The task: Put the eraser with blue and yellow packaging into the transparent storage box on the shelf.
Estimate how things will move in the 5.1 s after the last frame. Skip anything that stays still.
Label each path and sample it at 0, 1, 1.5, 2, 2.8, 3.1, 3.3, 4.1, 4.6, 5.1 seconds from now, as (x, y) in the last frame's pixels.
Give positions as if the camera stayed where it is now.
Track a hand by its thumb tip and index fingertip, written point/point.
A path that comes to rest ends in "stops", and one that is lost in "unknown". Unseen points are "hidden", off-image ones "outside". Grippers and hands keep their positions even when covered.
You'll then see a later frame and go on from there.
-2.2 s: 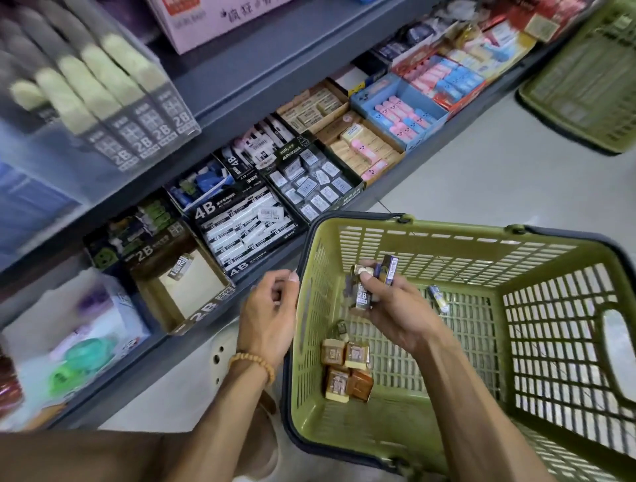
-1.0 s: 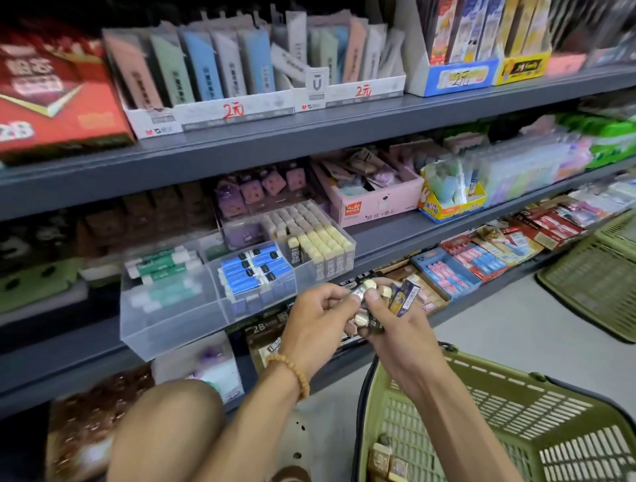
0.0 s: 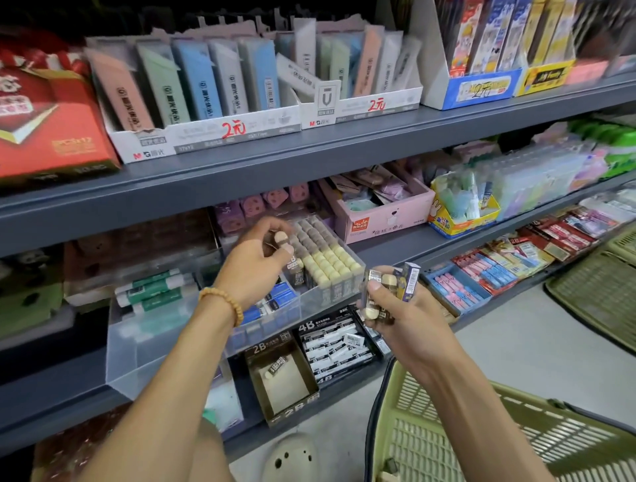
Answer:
blue and yellow wrapped eraser: (409, 281) (402, 284) (399, 284) (397, 276) (412, 277) (412, 281) (412, 284) (333, 247) (368, 263) (353, 279)
cream 2B eraser in dark sleeve: (288, 252) (302, 272) (306, 277) hidden hidden hidden hidden hidden hidden hidden
cream 2B eraser in dark sleeve: (374, 312) (372, 313) (362, 299) (333, 269) (300, 263) (307, 274) (307, 277) hidden hidden hidden
cream 2B eraser in dark sleeve: (389, 283) (383, 286) (379, 287) (371, 281) (389, 283) (390, 286) (390, 288) (313, 258) (342, 290) (325, 282)
bright blue wrapped eraser: hidden hidden hidden (354, 282) (370, 290) (364, 291) (363, 290) (284, 279) (257, 276) (273, 281)
left hand: (291, 243)/(297, 234) (308, 279)/(304, 266) (323, 254)/(316, 257) (331, 255)/(340, 251) (306, 258)/(309, 244) (308, 276)/(313, 271) (310, 280)/(313, 270) (287, 292)/(290, 267) (263, 278)/(260, 267) (282, 251)/(282, 264)
right hand: (367, 282)/(366, 275) (363, 283)/(356, 286) (352, 284)/(353, 286) (339, 285)/(347, 273) (364, 283)/(362, 275) (363, 290)/(364, 279) (362, 296)/(366, 280) (287, 274)/(291, 257) (337, 261)/(326, 275) (318, 284)/(314, 290)

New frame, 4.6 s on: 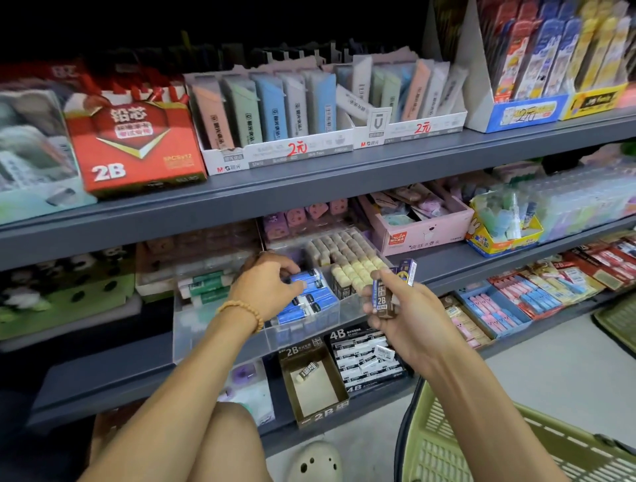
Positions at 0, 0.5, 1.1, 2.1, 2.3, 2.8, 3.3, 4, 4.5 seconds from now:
blue and yellow wrapped eraser: (406, 272) (392, 287) (400, 282) (429, 292) (426, 296) (413, 288) (410, 286) (399, 296) (389, 280)
blue and yellow wrapped eraser: hidden (376, 284) (382, 281) (415, 288) (413, 293) (399, 282) (394, 281) (368, 289) (356, 296)
cream 2B eraser in dark sleeve: (381, 296) (365, 287) (359, 293) (348, 283) (349, 286) hidden hidden hidden hidden
bright blue wrapped eraser: (300, 279) (316, 284) hidden hidden hidden hidden hidden hidden hidden
bright blue wrapped eraser: hidden hidden hidden (397, 304) (395, 304) (381, 292) (312, 274) (306, 280) (306, 278)
left hand: (305, 282)/(302, 271) (326, 257)/(326, 268) (348, 285)/(355, 275) (351, 286)/(354, 281) (352, 287)/(353, 283) (374, 274)/(370, 276) (312, 279)/(314, 267) (319, 276)/(309, 274) (360, 307)/(363, 287)
right hand: (377, 269)/(366, 281) (358, 289)/(354, 295) (361, 288)/(359, 274) (399, 289)/(388, 289) (397, 296)/(387, 291) (384, 289)/(377, 296) (388, 278)/(374, 307) (369, 297)/(364, 296) (360, 281)/(351, 278)

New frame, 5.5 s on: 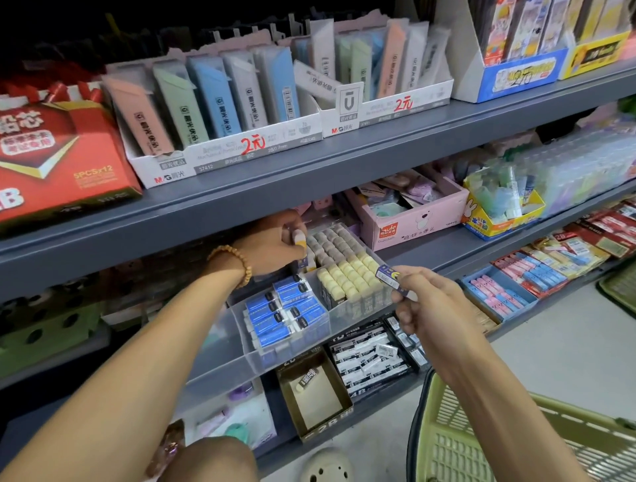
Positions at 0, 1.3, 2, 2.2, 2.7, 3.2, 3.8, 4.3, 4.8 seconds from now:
blue and yellow wrapped eraser: (395, 282) (397, 287) (390, 287) (372, 282) (356, 267) (303, 254) (319, 261) hidden hidden
blue and yellow wrapped eraser: (301, 246) (312, 258) (307, 263) hidden hidden hidden hidden hidden hidden
left hand: (305, 254)/(304, 241) (311, 267)/(311, 256) (315, 256)/(310, 252) (359, 285)/(358, 269) (353, 264)/(361, 254) (302, 243)/(306, 240) (324, 261)/(324, 258) (325, 259)/(326, 254) (382, 295)/(395, 300)
right hand: (399, 283)/(382, 273) (392, 290)/(393, 287) (388, 287)/(392, 279) (374, 278)/(373, 257) (367, 279)/(368, 280) (447, 318)/(434, 311) (451, 357)/(438, 352) (448, 361)/(437, 357) (519, 395)/(502, 386)

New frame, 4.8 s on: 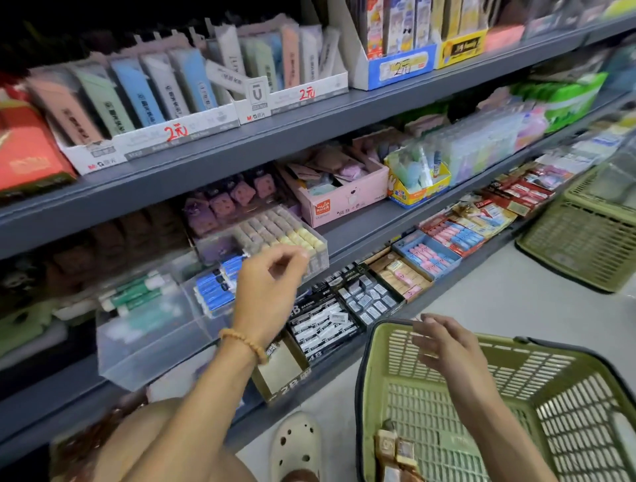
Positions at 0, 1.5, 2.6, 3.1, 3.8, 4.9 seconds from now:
blue and yellow wrapped eraser: hidden (460, 401) (403, 354) (389, 300) (333, 237) (327, 233)
cream 2B eraser in dark sleeve: (389, 425) (389, 425) (396, 367) (374, 318) (242, 240) (254, 227)
left hand: (306, 251)/(315, 253) (371, 361)/(374, 376) (367, 361)/(366, 359) (356, 321)/(362, 316) (243, 244)/(240, 236) (255, 222)/(260, 219)
right hand: (427, 321)/(415, 317) (455, 411)/(461, 409) (394, 366)/(404, 357) (374, 310)/(388, 306) (332, 237)/(327, 230) (334, 237)/(321, 228)

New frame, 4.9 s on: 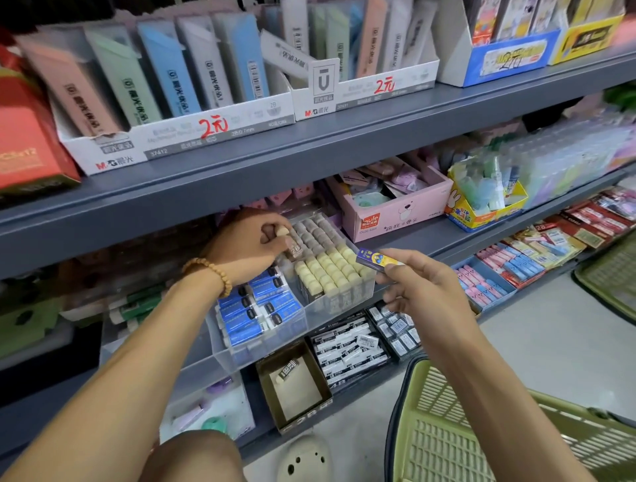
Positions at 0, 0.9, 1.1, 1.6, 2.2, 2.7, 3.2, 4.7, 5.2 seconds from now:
blue and yellow wrapped eraser: (379, 261) (381, 269) (383, 270) (368, 285) (339, 253) (327, 257) (294, 242) hidden hidden
cream 2B eraser in dark sleeve: (289, 242) (318, 278) (320, 289) hidden hidden hidden hidden hidden hidden
left hand: (291, 235)/(297, 232) (330, 284)/(333, 270) (328, 281)/(332, 276) (328, 289)/(331, 293) (354, 260)/(346, 255) (325, 252)/(318, 233) (299, 235)/(298, 229) (358, 318)/(371, 316) (382, 458)/(386, 449)
right hand: (387, 268)/(371, 255) (391, 274)/(377, 262) (394, 276)/(380, 264) (376, 293)/(380, 285) (343, 283)/(346, 285) (345, 280)/(339, 284) (456, 362)/(439, 360) (460, 392)/(446, 385) outside/(487, 470)

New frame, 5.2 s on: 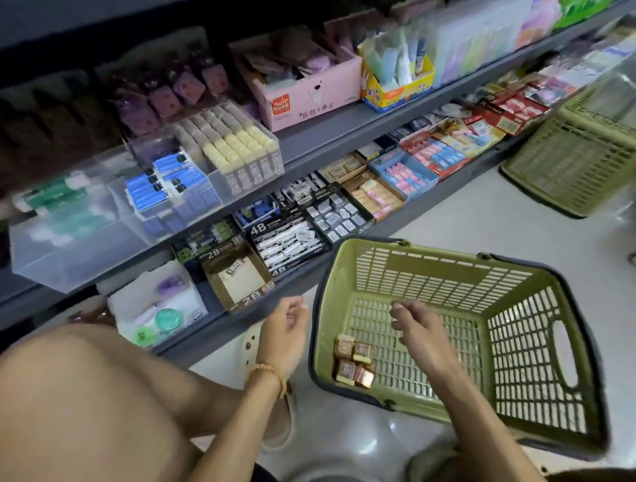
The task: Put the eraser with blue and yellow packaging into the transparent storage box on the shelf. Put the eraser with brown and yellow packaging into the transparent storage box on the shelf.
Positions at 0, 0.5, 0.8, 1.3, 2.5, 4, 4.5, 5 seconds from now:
bunch of brown and yellow erasers: (353, 350) (353, 350) (348, 349) (354, 352) (363, 284) (129, 198) (113, 209) (90, 205)
brown and yellow eraser: hidden hidden hidden hidden (346, 299) (81, 212) (107, 213) hidden
left hand: (304, 305)/(308, 299) (318, 312)/(323, 321) (318, 312)/(326, 324) (317, 314)/(326, 317) (314, 297)/(314, 292) (99, 221)/(86, 200) (120, 216)/(100, 190) (101, 193)/(106, 178)
right hand: (394, 304)/(387, 302) (359, 335)/(365, 332) (336, 354)/(345, 344) (338, 352)/(343, 345) (362, 279)/(348, 280) (113, 191)/(150, 184) (109, 201)/(139, 197) (82, 190)/(115, 190)

